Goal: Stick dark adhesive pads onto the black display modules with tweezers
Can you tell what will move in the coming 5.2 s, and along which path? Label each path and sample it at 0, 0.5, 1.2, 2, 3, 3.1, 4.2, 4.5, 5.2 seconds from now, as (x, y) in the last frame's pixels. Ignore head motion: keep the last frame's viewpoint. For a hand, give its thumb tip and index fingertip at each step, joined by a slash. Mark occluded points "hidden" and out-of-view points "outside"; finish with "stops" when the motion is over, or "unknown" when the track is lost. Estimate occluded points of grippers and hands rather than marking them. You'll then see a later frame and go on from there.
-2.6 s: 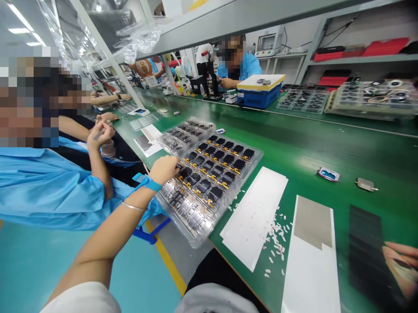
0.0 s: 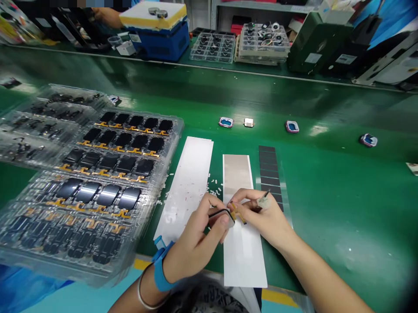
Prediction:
black tweezers with taped handle: (257, 204) (258, 203) (257, 218) (289, 183) (331, 196) (329, 221) (291, 235) (291, 235) (300, 239)
black display module: (221, 214) (221, 210) (222, 210) (235, 218) (237, 214) (234, 209) (230, 210) (230, 210) (227, 209)
small beige adhesive patch: hidden hidden hidden (242, 191) (265, 183) (261, 204) (236, 215) (237, 214) (226, 209)
left hand: (225, 214)/(224, 217) (225, 209)/(223, 211) (224, 208)/(223, 209) (236, 221)/(239, 221) (238, 217)/(242, 217) (235, 211)/(236, 209) (228, 203)/(235, 208) (229, 204)/(235, 209) (234, 205)/(229, 207)
right hand: (227, 204)/(231, 210) (230, 206)/(231, 217) (232, 210)/(230, 215) (276, 179)/(266, 186) (299, 192)/(306, 192) (298, 210)/(308, 210) (269, 223)/(278, 229) (269, 222)/(277, 228) (277, 227)/(286, 231)

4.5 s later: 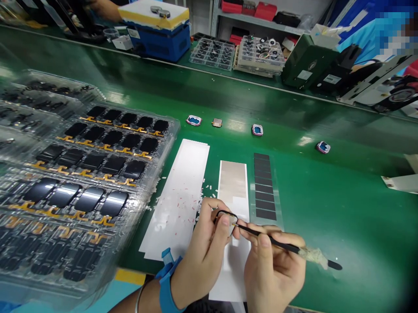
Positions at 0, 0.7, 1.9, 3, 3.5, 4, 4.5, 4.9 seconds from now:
black tweezers with taped handle: (286, 247) (295, 250) (330, 263) (353, 295) (320, 270) (318, 268) (317, 268) (315, 265)
black display module: (226, 219) (224, 219) (275, 262) (251, 238) (245, 223) stops
small beige adhesive patch: (232, 223) (221, 217) hidden hidden hidden hidden hidden hidden
left hand: (225, 213)/(230, 218) (230, 213)/(224, 215) (269, 265)/(270, 263) (248, 234)/(263, 219) (240, 228)/(252, 198) stops
right hand: (264, 233)/(272, 239) (272, 238)/(281, 242) (297, 257)/(303, 256) (286, 259)/(320, 274) (269, 244)/(293, 253) (268, 242)/(289, 249) stops

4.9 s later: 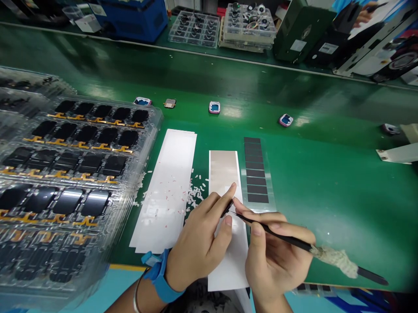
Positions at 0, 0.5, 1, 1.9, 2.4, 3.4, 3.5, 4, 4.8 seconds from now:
black tweezers with taped handle: (302, 245) (301, 244) (299, 249) (304, 246) (303, 248) (251, 117) (249, 112) (275, 194) (210, 245)
black display module: (227, 208) (227, 207) (226, 207) (227, 210) (227, 210) (214, 120) (213, 111) stops
black display module: (12, 198) (12, 198) (12, 198) (12, 198) (12, 198) (12, 198) outside outside (190, 207)
left hand: (230, 215)/(238, 182) (228, 213)/(237, 181) (227, 215)/(237, 183) (229, 213)/(240, 183) (228, 213)/(239, 185) (9, 205)/(23, 191) (3, 199)/(9, 189) (26, 214)/(36, 172) (200, 206)/(202, 206)

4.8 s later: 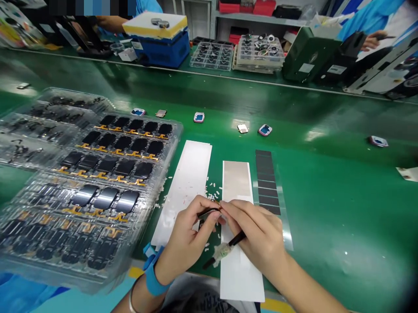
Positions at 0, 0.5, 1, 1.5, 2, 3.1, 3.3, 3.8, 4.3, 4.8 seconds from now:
black tweezers with taped handle: (227, 248) (244, 220) (232, 232) (259, 220) (255, 214) (247, 213) (290, 184) (272, 192) (270, 191) (280, 194)
black display module: (209, 211) (191, 202) (195, 207) (215, 218) (216, 215) (219, 212) (225, 217) (241, 223) (241, 224) (237, 219)
left hand: (217, 211)/(218, 211) (196, 199)/(196, 202) (198, 205)/(198, 208) (220, 220)/(219, 218) (220, 216)/(221, 215) (221, 213)/(219, 211) (227, 220)/(229, 218) (235, 228)/(246, 220) (236, 227)/(246, 216) (236, 222)/(242, 221)
right hand: (230, 213)/(221, 205) (229, 207)/(220, 209) (222, 209)/(227, 216) (226, 220)/(227, 226) (223, 214)/(226, 222) (235, 206)/(233, 212) (274, 183)/(257, 195) (251, 190)/(251, 194) (252, 190)/(255, 192) (254, 195)/(260, 194)

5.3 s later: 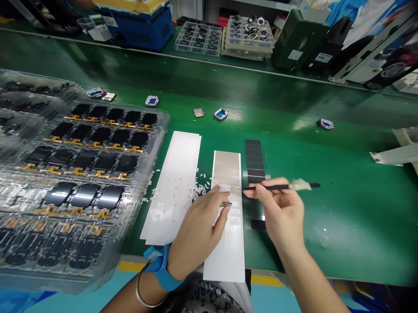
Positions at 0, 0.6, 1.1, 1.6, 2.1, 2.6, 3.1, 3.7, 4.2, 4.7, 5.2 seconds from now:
black tweezers with taped handle: (281, 187) (278, 216) (275, 214) (275, 213) (279, 215) (284, 216) (319, 224) (315, 231) (315, 231) (353, 250) (313, 253)
black display module: (225, 204) (219, 204) (219, 203) (219, 202) (217, 204) (217, 204) (233, 210) (265, 239) (265, 239) (252, 223) (231, 214)
small beige adhesive patch: (236, 190) (222, 207) (223, 205) (224, 205) (221, 206) hidden hidden hidden hidden hidden hidden
left hand: (227, 208)/(230, 205) (219, 196)/(222, 200) (218, 196)/(222, 202) (220, 197)/(222, 203) (221, 200)/(218, 204) (226, 203)/(218, 203) (234, 215)/(238, 215) (259, 239)/(261, 242) (259, 238)/(260, 241) (257, 227)/(263, 227) (235, 214)/(249, 201)
right hand: (256, 186)/(260, 186) (248, 208)/(256, 210) (247, 207)/(255, 208) (247, 208)/(256, 209) (254, 210)/(262, 210) (259, 210)/(266, 210) (289, 218)/(294, 217) (287, 227)/(289, 225) (286, 224)/(287, 224) (318, 235)/(327, 239) (271, 232)/(288, 239)

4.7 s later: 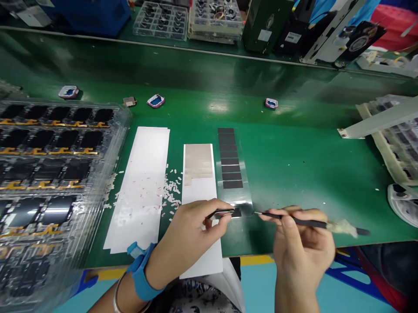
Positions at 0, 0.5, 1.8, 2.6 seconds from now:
black tweezers with taped handle: (311, 223) (261, 236) (250, 219) (250, 217)
black display module: (222, 212) (196, 207) (197, 194) (197, 192)
left hand: (226, 216)/(233, 214) (201, 206)/(215, 191) (198, 201)/(204, 170) (197, 199)/(203, 168)
right hand: (282, 214)/(290, 217) (229, 220)/(238, 225) (223, 207)/(230, 209) (222, 206)/(230, 207)

